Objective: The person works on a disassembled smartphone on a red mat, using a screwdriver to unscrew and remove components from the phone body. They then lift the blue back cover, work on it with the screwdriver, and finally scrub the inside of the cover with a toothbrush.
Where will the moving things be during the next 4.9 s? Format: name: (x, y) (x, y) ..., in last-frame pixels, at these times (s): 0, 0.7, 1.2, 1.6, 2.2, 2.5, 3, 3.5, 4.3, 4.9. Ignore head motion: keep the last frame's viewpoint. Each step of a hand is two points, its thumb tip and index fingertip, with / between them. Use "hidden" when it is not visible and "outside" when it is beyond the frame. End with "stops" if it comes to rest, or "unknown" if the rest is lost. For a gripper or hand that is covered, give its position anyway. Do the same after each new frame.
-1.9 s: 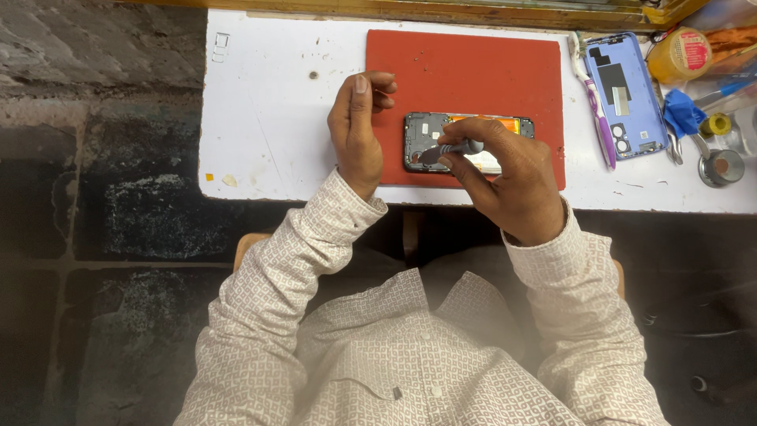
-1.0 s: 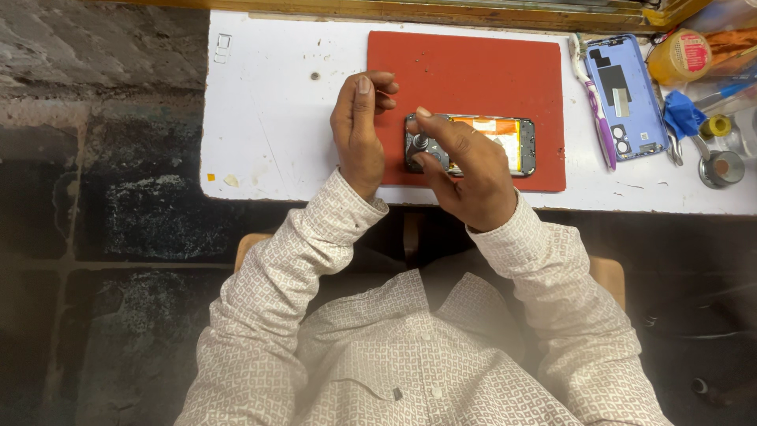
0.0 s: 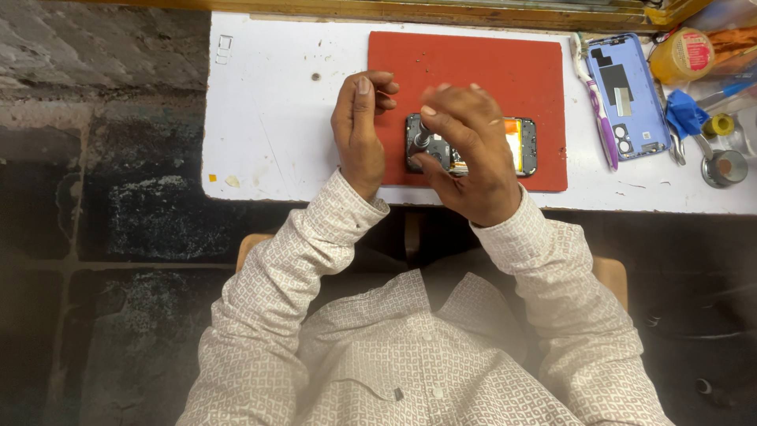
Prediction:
grey precision screwdriver: (421, 137) (421, 137) (424, 141) (426, 138) (470, 87) (471, 85) (473, 82) (489, 98) (488, 103) (497, 95)
left hand: (360, 82)/(389, 82) (360, 83)/(389, 83) (360, 82)/(389, 80) (358, 81)/(387, 80) (358, 82)/(383, 80) (362, 81)/(385, 80) (368, 81)/(387, 79) (407, 99)/(414, 86) (417, 101)/(420, 101) (427, 106)/(427, 105)
right hand: (415, 158)/(431, 114) (420, 159)/(428, 115) (418, 158)/(428, 115) (419, 155)/(439, 112) (466, 90)/(478, 87) (465, 87)/(477, 84) (470, 86)/(482, 81) (503, 97)/(523, 84) (495, 103)/(520, 87) (492, 101)/(551, 70)

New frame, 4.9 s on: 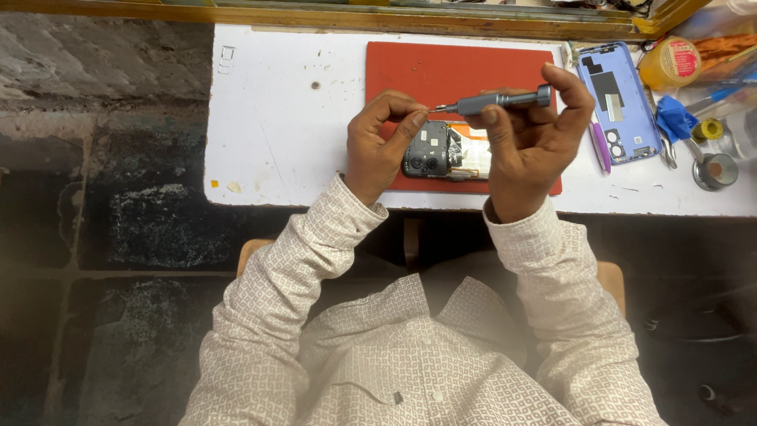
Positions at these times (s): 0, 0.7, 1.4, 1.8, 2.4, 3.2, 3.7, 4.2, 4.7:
grey precision screwdriver: (491, 103) (457, 93) (450, 90) (444, 91) (420, 92) (425, 87) (419, 87) stops
left hand: (424, 114)/(424, 113) (367, 92)/(383, 85) (368, 91)/(380, 83) (369, 92)/(379, 83) (367, 92)/(376, 83) (362, 90)/(375, 81) (362, 91)/(375, 83) (360, 91)/(374, 82) (408, 105)/(413, 85)
right hand: (486, 109)/(542, 78) (442, 102)/(475, 58) (432, 99)/(456, 52) (425, 101)/(454, 50) (419, 103)/(423, 56) (415, 104)/(430, 46) (415, 109)/(425, 52) (414, 113)/(426, 61) (418, 100)/(421, 55)

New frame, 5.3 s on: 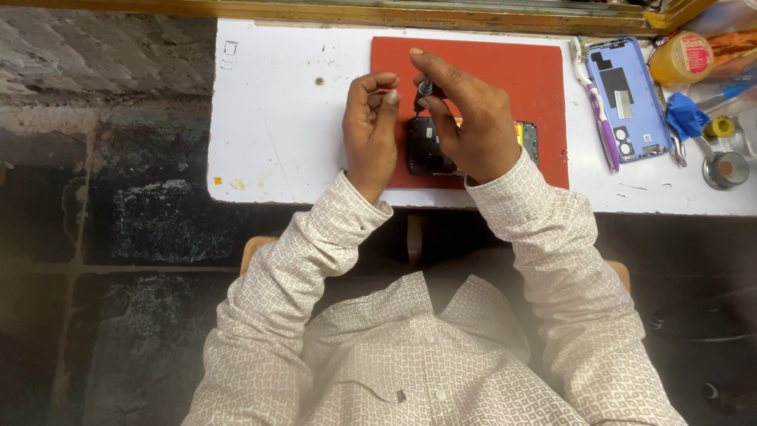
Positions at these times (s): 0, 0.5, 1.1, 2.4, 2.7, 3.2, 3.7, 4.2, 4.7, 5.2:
grey precision screwdriver: (425, 90) (453, 90) (461, 77) (484, 111) (490, 114) (501, 101) (509, 99) (495, 129) (475, 147) (469, 148)
left hand: (393, 93)/(392, 81) (392, 91)/(391, 80) (394, 92)/(391, 80) (423, 105)/(424, 102) (427, 110)/(429, 108) (436, 115)/(437, 114) (442, 121)/(443, 117) (408, 97)/(424, 101) stops
right hand: (427, 99)/(416, 50) (441, 96)/(457, 66) (463, 80)/(466, 70) (504, 117)/(507, 105) (508, 117)/(514, 104) (501, 102)/(553, 70) (490, 104)/(566, 66) (477, 140)/(521, 95) (456, 162)/(477, 115) (452, 161)/(472, 115)

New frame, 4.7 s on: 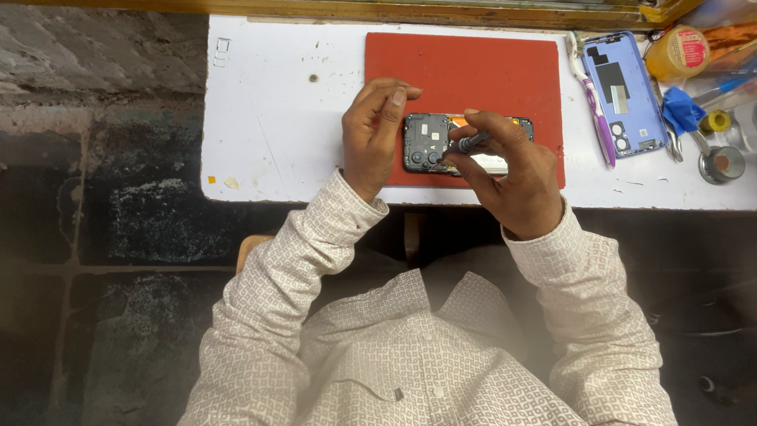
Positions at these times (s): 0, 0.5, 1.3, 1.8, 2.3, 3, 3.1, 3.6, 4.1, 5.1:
grey precision screwdriver: (468, 143) (462, 144) (446, 142) (444, 139) (449, 138) (449, 139) (446, 141) (454, 142) (437, 148) (462, 69)
right hand: (450, 159)/(470, 112) (446, 158)/(465, 112) (444, 160)/(451, 121) (439, 154)/(452, 113) (438, 159)/(459, 116) (442, 162)/(461, 123) (442, 160)/(456, 118) (439, 156)/(470, 117) (433, 159)/(443, 127) (470, 72)/(476, 69)

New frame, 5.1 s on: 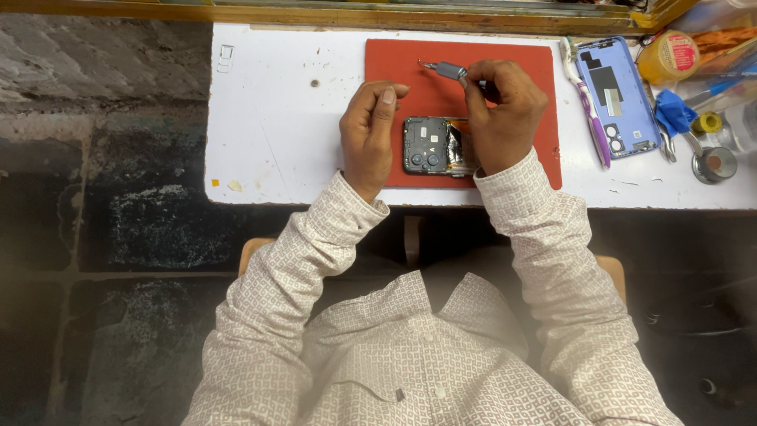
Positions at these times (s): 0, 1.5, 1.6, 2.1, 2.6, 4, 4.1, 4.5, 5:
grey precision screwdriver: (460, 75) (474, 109) (476, 109) (486, 101) (483, 91) (466, 92) (466, 92) (462, 91) (452, 87)
left hand: (389, 93)/(404, 94) (411, 103)/(417, 110) (413, 104)/(418, 108) (420, 107)/(422, 109) (415, 106)/(420, 105) (398, 95)/(414, 88) stops
right hand: (468, 77)/(473, 75) (505, 107)/(511, 102) (506, 106)/(513, 101) (502, 100)/(536, 81) (472, 103)/(537, 76) (457, 102)/(492, 62) (456, 101)/(491, 64) (450, 100)/(483, 56) (449, 99)/(472, 49)

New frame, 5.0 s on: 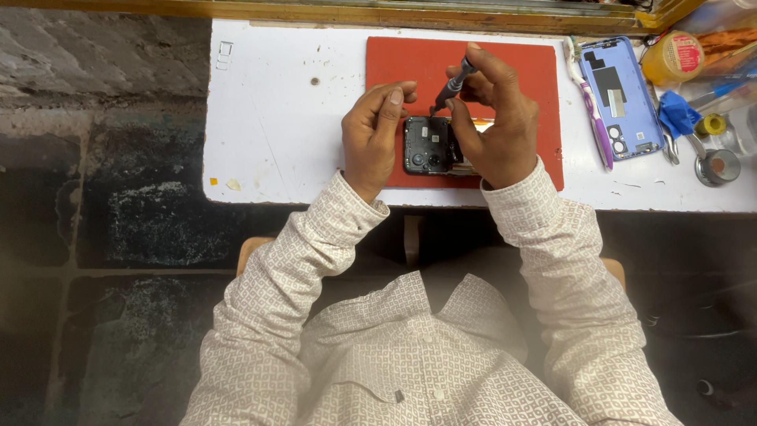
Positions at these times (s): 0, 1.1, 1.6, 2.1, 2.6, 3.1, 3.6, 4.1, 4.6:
grey precision screwdriver: (453, 86) (448, 88) (442, 88) (450, 88) (447, 83) (445, 89) (454, 82) (550, 96) outside
left hand: (398, 94)/(414, 87) (398, 92)/(414, 85) (397, 93)/(413, 87) (396, 93)/(412, 88) (396, 93)/(412, 87) (397, 94)/(413, 88) (395, 92)/(410, 84) (384, 83)/(387, 72) (376, 137)/(384, 136)
right hand: (449, 98)/(474, 47) (441, 99)/(458, 52) (441, 106)/(455, 55) (434, 101)/(460, 48) (441, 106)/(462, 56) (439, 102)/(457, 55) (445, 95)/(476, 52) (541, 99)/(564, 93) (719, 130)/outside

